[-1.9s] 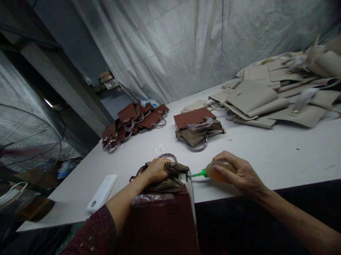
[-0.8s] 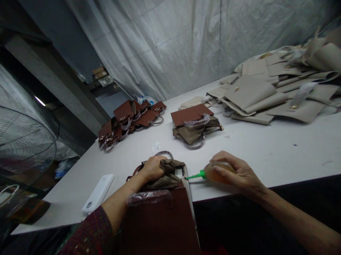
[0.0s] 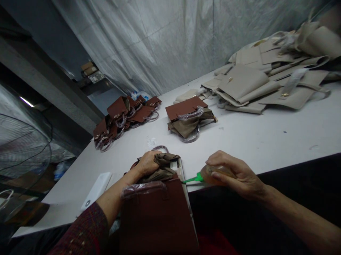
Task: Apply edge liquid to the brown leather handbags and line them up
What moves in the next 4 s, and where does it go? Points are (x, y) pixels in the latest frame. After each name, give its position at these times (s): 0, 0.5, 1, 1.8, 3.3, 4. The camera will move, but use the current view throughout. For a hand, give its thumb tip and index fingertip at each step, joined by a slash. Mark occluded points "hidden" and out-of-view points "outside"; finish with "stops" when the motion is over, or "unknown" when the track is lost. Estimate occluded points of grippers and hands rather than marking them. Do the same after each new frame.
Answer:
brown leather handbag: (157, 211) (157, 207) hidden hidden (162, 173) (165, 177)
squeeze bottle with green nozzle: (213, 175) (216, 191) (220, 193) (243, 188) (225, 159) (228, 166)
right hand: (215, 175)/(210, 171) (217, 190)/(212, 184) (222, 196)/(216, 189) (243, 189)/(239, 181) (219, 158)/(218, 154) (221, 162)/(220, 158)

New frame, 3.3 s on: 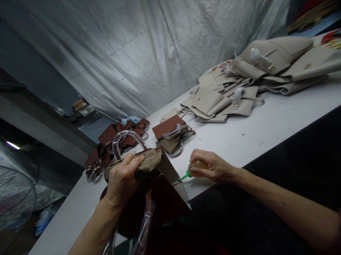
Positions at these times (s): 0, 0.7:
left hand: (142, 165)/(143, 158) (141, 176)/(144, 167)

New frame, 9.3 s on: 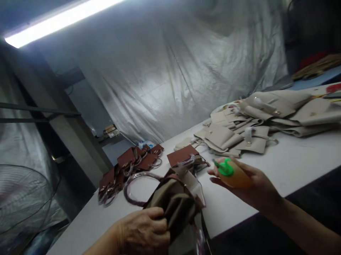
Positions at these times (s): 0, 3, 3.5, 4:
brown leather handbag: (176, 205) (172, 226) (167, 231) hidden
squeeze bottle with green nozzle: (234, 175) (199, 217) (185, 213) (194, 213)
left hand: (167, 245)/(157, 246) (173, 227)/(177, 228) (167, 220)/(170, 220) unknown
right hand: (229, 159)/(220, 161) (194, 198)/(186, 205) (184, 196)/(177, 200) (190, 195)/(186, 198)

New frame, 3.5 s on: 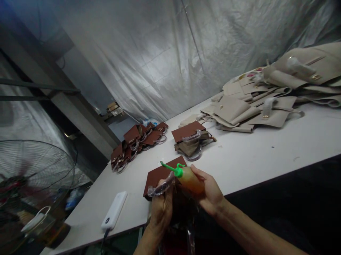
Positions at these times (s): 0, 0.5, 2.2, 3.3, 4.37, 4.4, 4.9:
brown leather handbag: (172, 193) hidden hidden (166, 195) (181, 207) (182, 207) (181, 211)
squeeze bottle with green nozzle: (190, 180) (198, 180) (234, 182) (242, 174) (249, 176) (247, 176) (228, 176)
right hand: (189, 166)/(182, 169) (195, 165)/(191, 168) (231, 161)/(226, 166) (238, 162)/(235, 162) (247, 165)/(244, 165) (244, 166)/(242, 166) (226, 172)/(224, 171)

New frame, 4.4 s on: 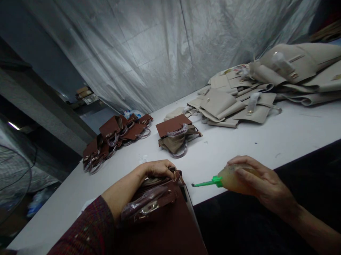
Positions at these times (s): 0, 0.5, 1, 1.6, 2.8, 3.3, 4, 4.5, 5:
brown leather handbag: (163, 218) (162, 222) (163, 224) (162, 227) (145, 207) (165, 181) (164, 174) stops
squeeze bottle with green nozzle: (237, 179) (215, 179) (216, 181) (220, 192) (285, 203) (264, 183) (212, 142) (208, 147) (207, 146)
left hand: (175, 182)/(175, 182) (176, 184)/(177, 183) (176, 184)/(177, 183) (176, 184)/(177, 183) (156, 157)/(154, 153) (172, 153)/(175, 153) (167, 142)/(169, 137) stops
right hand: (235, 169)/(230, 166) (214, 173)/(211, 172) (210, 174)/(209, 174) (216, 185)/(214, 184) (294, 192)/(277, 181) (267, 172)/(255, 166) (210, 141)/(209, 139) (204, 145)/(203, 143) (205, 147)/(204, 145)

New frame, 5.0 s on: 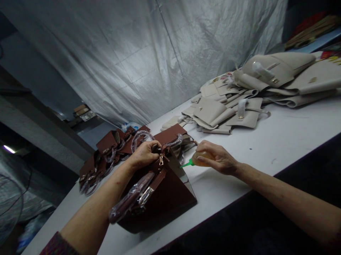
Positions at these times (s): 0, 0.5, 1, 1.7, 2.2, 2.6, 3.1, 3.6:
brown leather handbag: (159, 193) (159, 194) (160, 195) (162, 197) (160, 204) (160, 210) (158, 221) (160, 225)
squeeze bottle with green nozzle: (201, 159) (203, 165) (204, 168) (210, 168) (215, 175) (218, 181) (220, 189) (225, 195)
left hand: (162, 157)/(162, 153) (162, 158)/(163, 155) (164, 161)/(164, 157) (160, 168)/(163, 166) (158, 176)/(162, 175) (153, 188)/(161, 189) (151, 206)/(158, 210) (150, 237)/(160, 243)
right hand: (199, 160)/(198, 158) (199, 165)/(199, 163) (199, 165)/(199, 163) (205, 163)/(205, 164) (208, 167)/(209, 169) (211, 175)/(212, 175) (213, 179)/(214, 180) (218, 185)/(218, 185)

